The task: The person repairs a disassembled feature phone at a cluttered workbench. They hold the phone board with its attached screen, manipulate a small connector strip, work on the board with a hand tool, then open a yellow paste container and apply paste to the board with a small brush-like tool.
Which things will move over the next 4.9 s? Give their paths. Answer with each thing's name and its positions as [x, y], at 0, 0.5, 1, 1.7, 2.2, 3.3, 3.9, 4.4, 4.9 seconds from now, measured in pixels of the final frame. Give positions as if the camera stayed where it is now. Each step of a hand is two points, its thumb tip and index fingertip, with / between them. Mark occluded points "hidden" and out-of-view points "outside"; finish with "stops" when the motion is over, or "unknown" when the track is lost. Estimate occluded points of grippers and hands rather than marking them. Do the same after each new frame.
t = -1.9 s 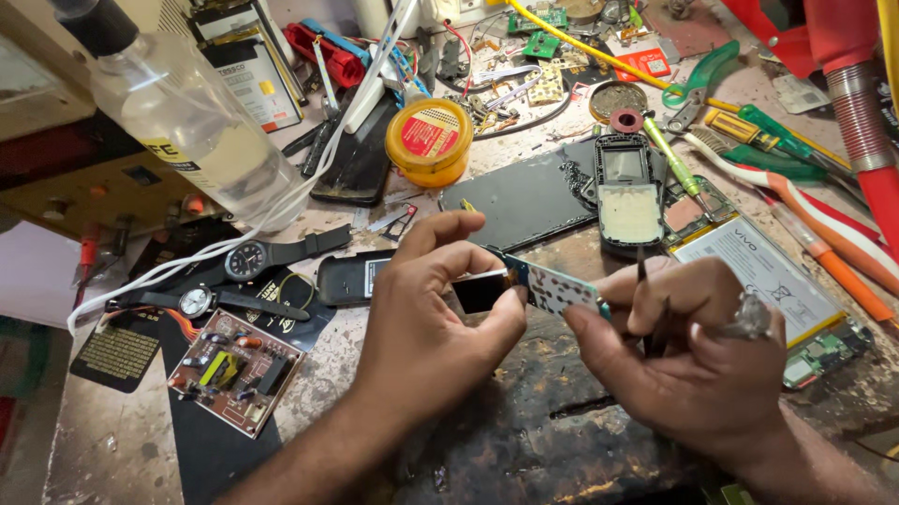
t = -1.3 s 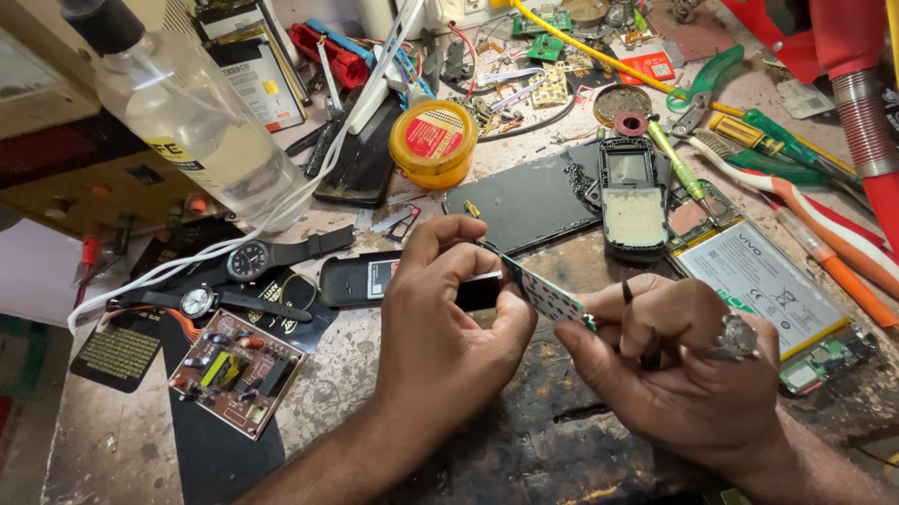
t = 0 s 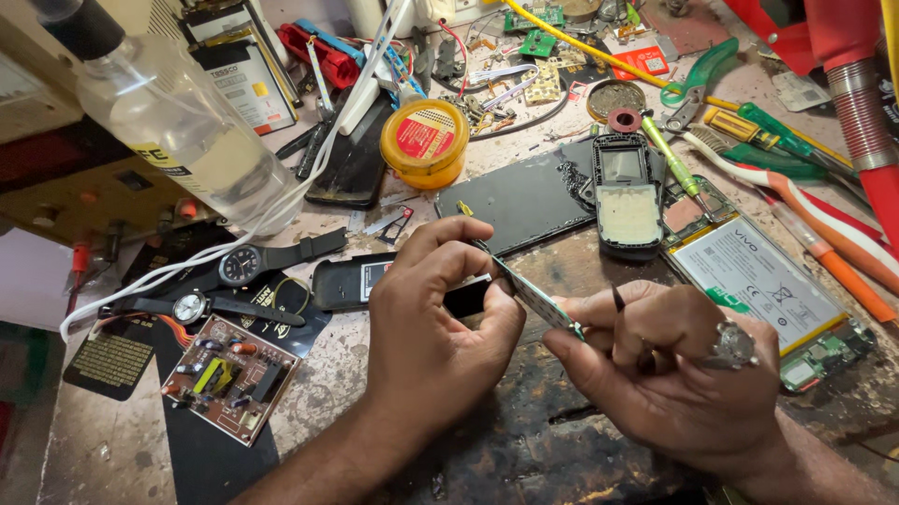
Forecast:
dark metal tweezers: [632, 331] [635, 326] [627, 322] [657, 312] [656, 317] [639, 314] [650, 303] [636, 308] [639, 308]
left hand: [500, 288]/[490, 278] [497, 291]/[489, 277] [494, 290]/[487, 282] [512, 313]/[499, 311] [513, 322]/[501, 324] [504, 288]/[497, 288] [505, 301]/[502, 288] [502, 288]/[498, 286] [504, 293]/[505, 282]
right hand: [563, 343]/[628, 340] [569, 340]/[629, 330] [561, 340]/[623, 342] [586, 315]/[654, 314] [585, 322]/[653, 323] [571, 329]/[638, 331] [588, 317]/[650, 314] [575, 329]/[633, 331] [576, 324]/[634, 327]

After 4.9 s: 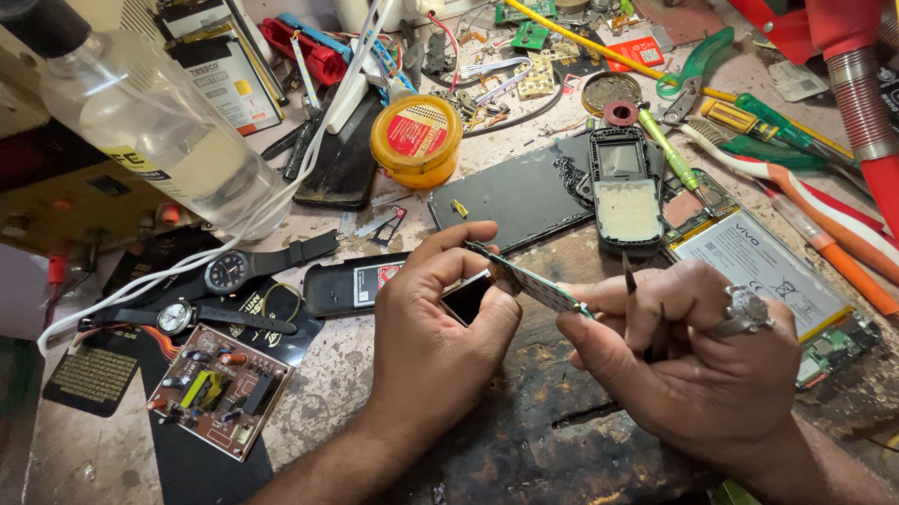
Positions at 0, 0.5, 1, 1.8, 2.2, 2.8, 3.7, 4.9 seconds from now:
blue phone circuit board with screen: [520, 279] [520, 279] [515, 282] [524, 271] [523, 265] [537, 270] [547, 278] [531, 263]
dark metal tweezers: [643, 306] [651, 307] [630, 325] [655, 293] [654, 283] [663, 272] [641, 294] [648, 247]
left hand: [504, 294]/[504, 282] [511, 301]/[502, 291] [496, 294]/[492, 288] [498, 305]/[495, 286] [517, 291]/[495, 273] [523, 300]/[514, 271] [516, 307]/[506, 275] [491, 302]/[486, 232]
right hand: [579, 324]/[638, 326] [587, 324]/[647, 323] [567, 341]/[628, 343] [591, 307]/[642, 297] [598, 290]/[649, 293] [601, 274]/[658, 289] [585, 299]/[646, 314] [605, 261]/[637, 194]

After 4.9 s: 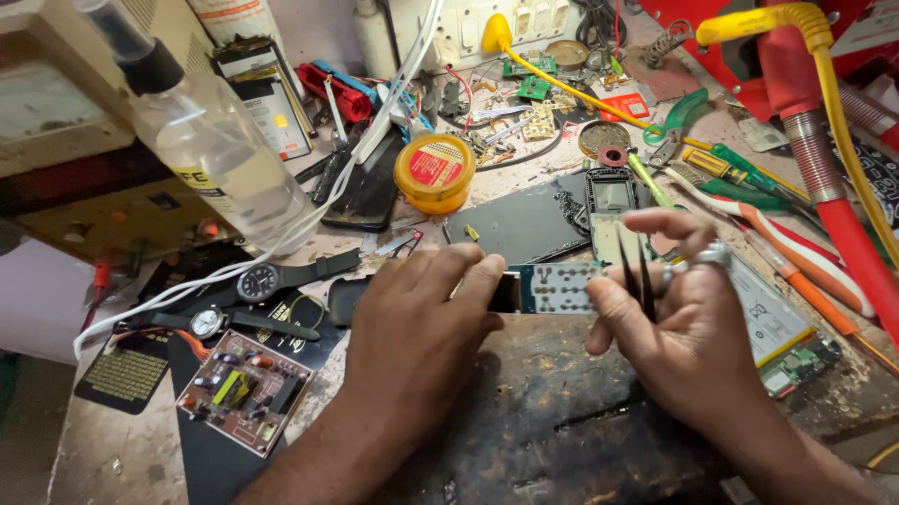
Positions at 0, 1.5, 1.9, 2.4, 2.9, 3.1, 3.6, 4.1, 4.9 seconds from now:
blue phone circuit board with screen: [534, 289] [532, 334] [531, 325] [524, 332] [534, 311] [534, 321] [500, 351] stops
dark metal tweezers: [638, 278] [618, 328] [603, 330] [634, 330] [565, 387] [592, 385] [607, 328] [599, 314] [595, 317]
left hand: [496, 324]/[494, 260] [536, 329]/[523, 278] [579, 398]/[539, 278] [536, 374]/[511, 292] [553, 364]/[545, 339] [549, 359]/[532, 319] [475, 267]/[465, 248] [445, 237]/[443, 215] [432, 231]/[421, 204]
right hand: [600, 289]/[628, 230] [572, 337]/[584, 294] [563, 335]/[565, 286] [614, 329]/[621, 265] [583, 349]/[596, 319] [606, 400]/[616, 377] [618, 328]/[625, 309] [604, 329]/[611, 314] [595, 343]/[600, 327]

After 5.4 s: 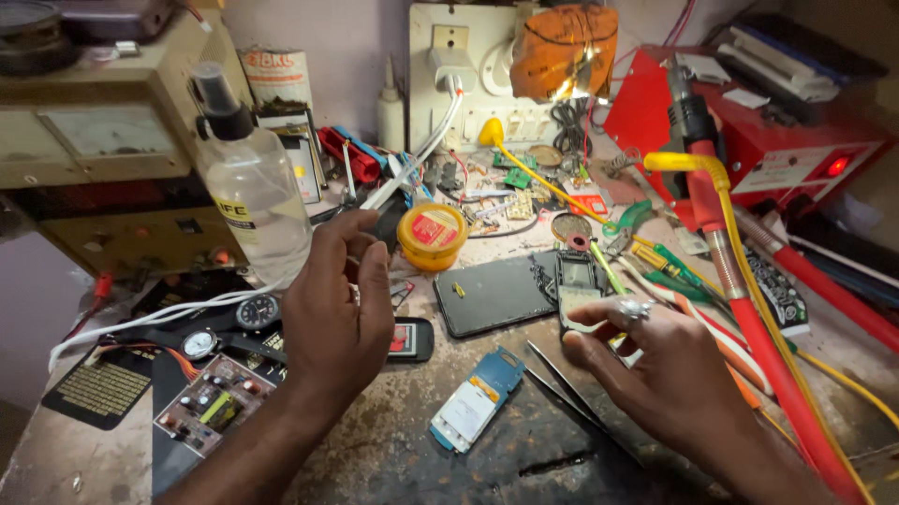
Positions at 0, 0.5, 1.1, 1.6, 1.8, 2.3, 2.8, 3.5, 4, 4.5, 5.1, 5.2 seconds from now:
small yellow paste container: hidden outside outside [520, 184] [495, 283] [474, 307] [473, 313] [471, 319] [476, 327] [468, 321] [467, 316] [460, 310]
round metal lid of the paste container: hidden outside outside [519, 200] [494, 300] [460, 313] [485, 312] [483, 320] [487, 333] [478, 326] [478, 321] [472, 315]
left hand: [377, 246]/[366, 216] [437, 279]/[428, 242] [448, 308]/[434, 266] [443, 295]/[430, 254] [495, 355]/[458, 255] [489, 346]/[470, 277] [490, 350]/[461, 265] [484, 349]/[464, 284] [475, 346]/[472, 303] [474, 353]/[463, 292] [470, 338]/[472, 294] [466, 337]/[468, 295]
right hand: [574, 342]/[576, 319] [645, 131]/[657, 143] [532, 11]/outside [581, 142]/[578, 84] [514, 319]/[511, 273] [478, 334]/[475, 298] [490, 343]/[470, 277] [487, 364]/[479, 291] [486, 376]/[485, 305] [475, 377]/[471, 302] [475, 371]/[470, 291] [477, 366]/[470, 281]

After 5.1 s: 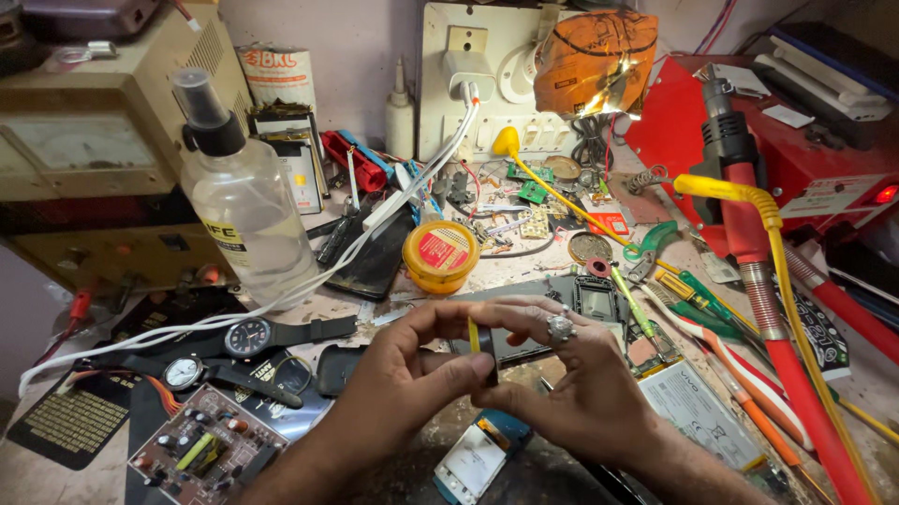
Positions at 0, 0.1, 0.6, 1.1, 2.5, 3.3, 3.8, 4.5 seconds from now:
dark metal tweezers: [607, 480] [607, 480] [607, 480] [607, 480] hidden hidden hidden [520, 354]
small yellow paste container: [475, 341] [467, 333] [469, 342] [456, 331] [484, 334] [410, 262] [393, 254] [491, 341]
round metal lid of the paste container: [486, 345] [480, 337] [499, 337] [522, 303] [521, 304] [485, 310] [424, 324] hidden
left hand: [478, 365]/[480, 313] [473, 363]/[475, 315] [464, 350]/[469, 307] [473, 362]/[446, 304] [483, 377]/[464, 279] [425, 291]/[368, 230] [413, 282]/[349, 221] [492, 387]/[466, 285]
right hand: [482, 401]/[479, 314] [484, 395]/[480, 302] [515, 373]/[505, 297] [541, 332]/[560, 307] [630, 312]/[615, 263] [490, 342]/[499, 257] [456, 335]/[467, 273] [550, 352]/[544, 332]

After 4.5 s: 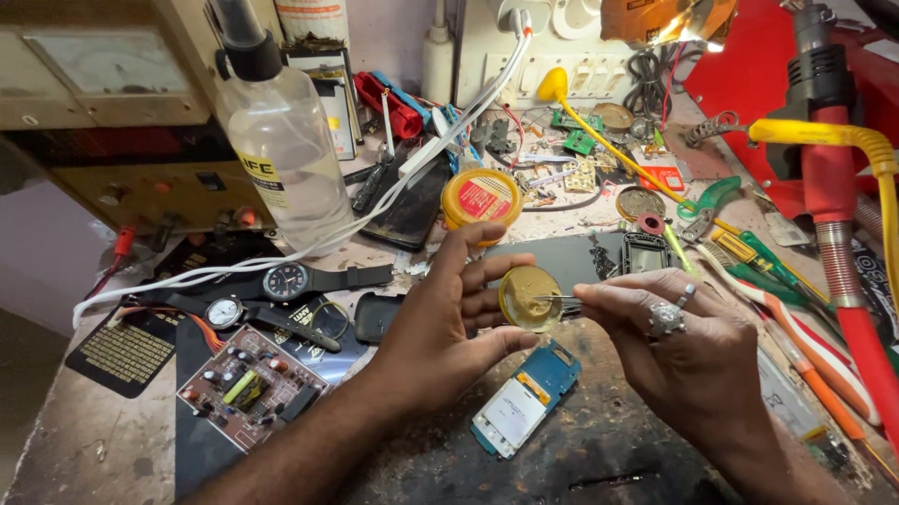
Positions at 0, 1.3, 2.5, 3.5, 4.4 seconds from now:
blue phone circuit board with screen: [527, 397] [527, 397] [527, 397] [527, 397] [547, 390]
dark metal tweezers: [569, 306] [562, 313] [602, 350] [609, 347] [567, 390]
small yellow paste container: [530, 296] [534, 301] [536, 309] [530, 318] [516, 323]
left hand: [528, 342]/[505, 237] [523, 338]/[515, 234] [536, 354]/[531, 255] [534, 358]/[528, 260] [555, 448]/[504, 390]
right hand: [593, 309]/[588, 288] [592, 319]/[584, 303] [626, 365]/[631, 346] [634, 361]/[630, 346] [605, 426]/[587, 393]

